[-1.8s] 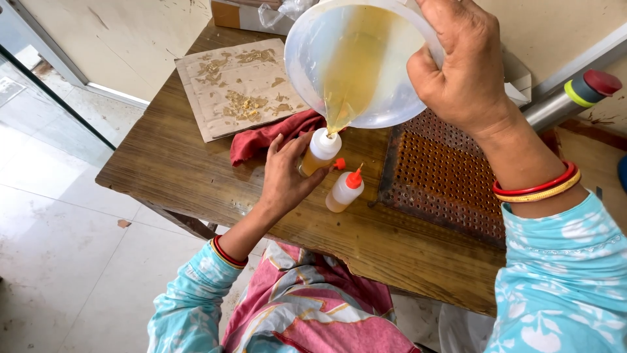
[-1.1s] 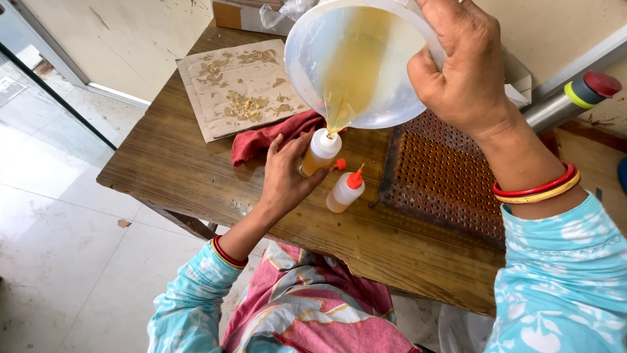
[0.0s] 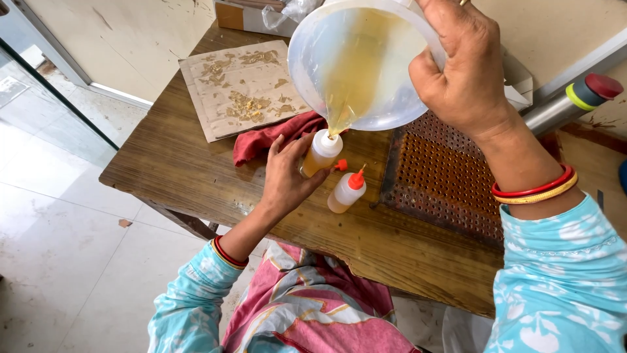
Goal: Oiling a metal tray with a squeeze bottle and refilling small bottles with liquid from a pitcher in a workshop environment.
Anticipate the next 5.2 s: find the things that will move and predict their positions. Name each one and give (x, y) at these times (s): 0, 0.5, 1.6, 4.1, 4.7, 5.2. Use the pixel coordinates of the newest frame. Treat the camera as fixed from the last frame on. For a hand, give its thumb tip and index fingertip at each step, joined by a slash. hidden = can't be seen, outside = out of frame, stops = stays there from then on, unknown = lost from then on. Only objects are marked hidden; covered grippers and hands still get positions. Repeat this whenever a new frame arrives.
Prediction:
translucent plastic pitcher: (365, 61) (370, 59) (378, 56) (399, 69) stops
small plastic squeeze bottle: (322, 154) (322, 154) (323, 154) (289, 162) stops
left hand: (329, 172)/(317, 133) (330, 172)/(318, 133) (331, 173)/(318, 133) (300, 182)/(280, 145) (356, 214)/(342, 190) (346, 206)/(329, 176)
right hand: (433, 50)/outside (436, 50)/outside (433, 46)/(410, 2) (439, 62)/(431, 64) (350, 197)/(350, 183) (332, 192)/(358, 179)

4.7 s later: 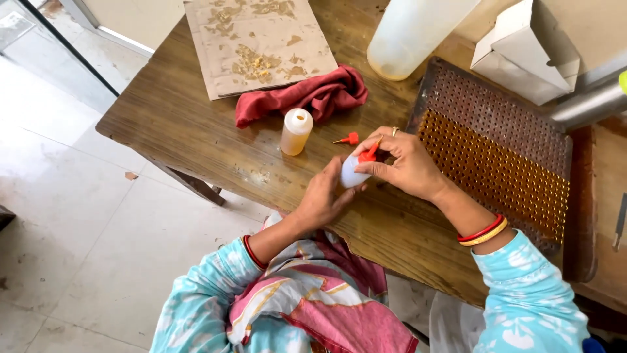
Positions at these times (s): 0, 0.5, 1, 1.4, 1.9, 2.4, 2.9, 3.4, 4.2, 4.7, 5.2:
translucent plastic pitcher: (413, 31) (413, 31) (413, 31) (413, 31) outside outside hidden hidden hidden hidden hidden
small plastic squeeze bottle: (354, 172) (341, 169) (343, 209) (342, 163) (344, 165) (343, 163) (338, 157) (339, 154) stops
red nozzle cap: (368, 155) (358, 156) (385, 154) (444, 83) (459, 85) (479, 87) (511, 91) (503, 112) (494, 128) stops
left hand: (363, 188)/(350, 162) (352, 180)/(335, 147) (331, 223)/(361, 220) (357, 177)/(348, 154) (364, 173)/(342, 144) (358, 175)/(339, 140) (353, 174)/(340, 136) stops
right hand: (356, 171)/(357, 156) (337, 165)/(367, 152) (385, 166)/(383, 159) (451, 40)/(441, 42) outside outside (495, 50)/outside (487, 64)/(494, 21) (484, 72)/(486, 34) (482, 74)/(481, 34) (484, 74)/(486, 37)

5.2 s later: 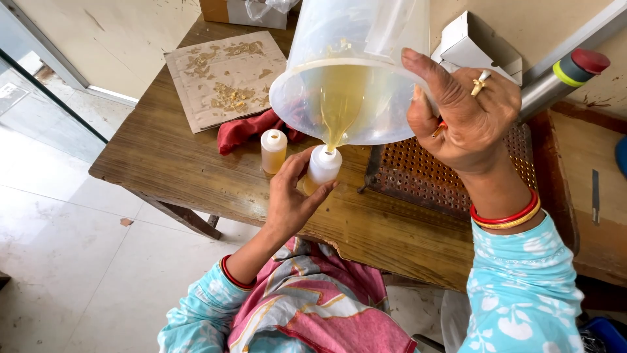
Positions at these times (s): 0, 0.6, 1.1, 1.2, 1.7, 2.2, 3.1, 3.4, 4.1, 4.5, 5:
translucent plastic pitcher: (355, 65) (360, 64) (361, 65) (360, 65) (363, 66) (368, 67) (369, 66) (373, 71) (381, 73) (380, 82) (382, 93)
red nozzle cap: (440, 126) (451, 129) (454, 133) (455, 133) (456, 138) (456, 146) (451, 161) (453, 168) (453, 182) (446, 196) (444, 208)
left hand: (335, 184)/(320, 148) (335, 183)/(320, 148) (335, 182)/(320, 148) (334, 182)/(319, 147) (336, 181)/(320, 146) (335, 181)/(319, 145) (335, 181)/(320, 146) (336, 181)/(320, 146) (337, 181)/(322, 145) (336, 181)/(320, 159) (331, 183)/(326, 163)
right hand: (421, 82)/(413, 52) (436, 81)/(424, 48) (439, 84)/(430, 51) (439, 84)/(431, 55) (443, 89)/(433, 61) (445, 95)/(436, 68) (443, 110)/(435, 89) (452, 112)/(438, 96) (440, 139)/(443, 119) (427, 145)/(433, 138) (425, 155)/(423, 154)

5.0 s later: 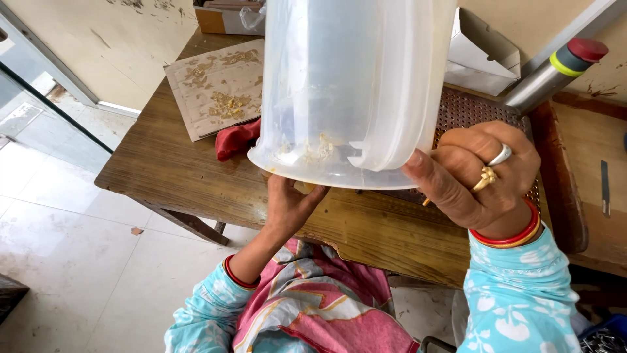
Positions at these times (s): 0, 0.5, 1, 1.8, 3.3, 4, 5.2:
translucent plastic pitcher: (353, 90) (343, 74) (354, 70) (353, 13) (351, 50) stops
small plastic squeeze bottle: (269, 155) (269, 155) (269, 155) (269, 155) (269, 155) (285, 140) (305, 138)
small plastic squeeze bottle: (319, 171) (320, 170) (315, 169) (292, 76) (326, 169) (367, 180) (346, 193)
red nozzle cap: (427, 201) (421, 182) (437, 98) hidden (343, 202) (369, 204) (351, 219)
left hand: (327, 183)/(321, 164) (333, 184)/(314, 159) (328, 184)/(312, 149) (307, 93)/(282, 49) (328, 184)/(318, 143) (295, 154)/(278, 130) unknown
right hand: (410, 149)/(402, 148) (395, 140)/(392, 120) (417, 66)/(415, 30) outside (336, 168)/(309, 187) (375, 176)/(350, 179) (360, 188)/(333, 191)

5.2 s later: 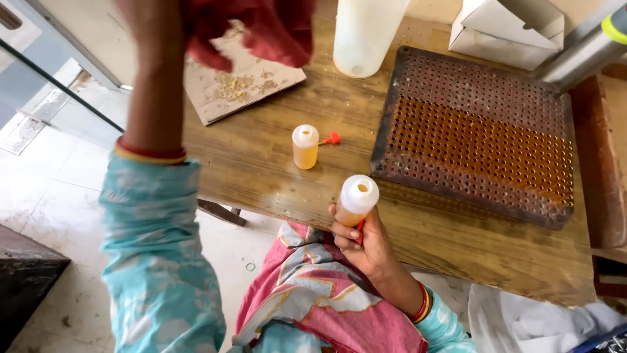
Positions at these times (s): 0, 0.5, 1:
red cloth rag: hidden (260, 258) (252, 290)
right hand: (370, 198)/(341, 200) (298, 240)/(277, 244) (289, 259)/(266, 268)

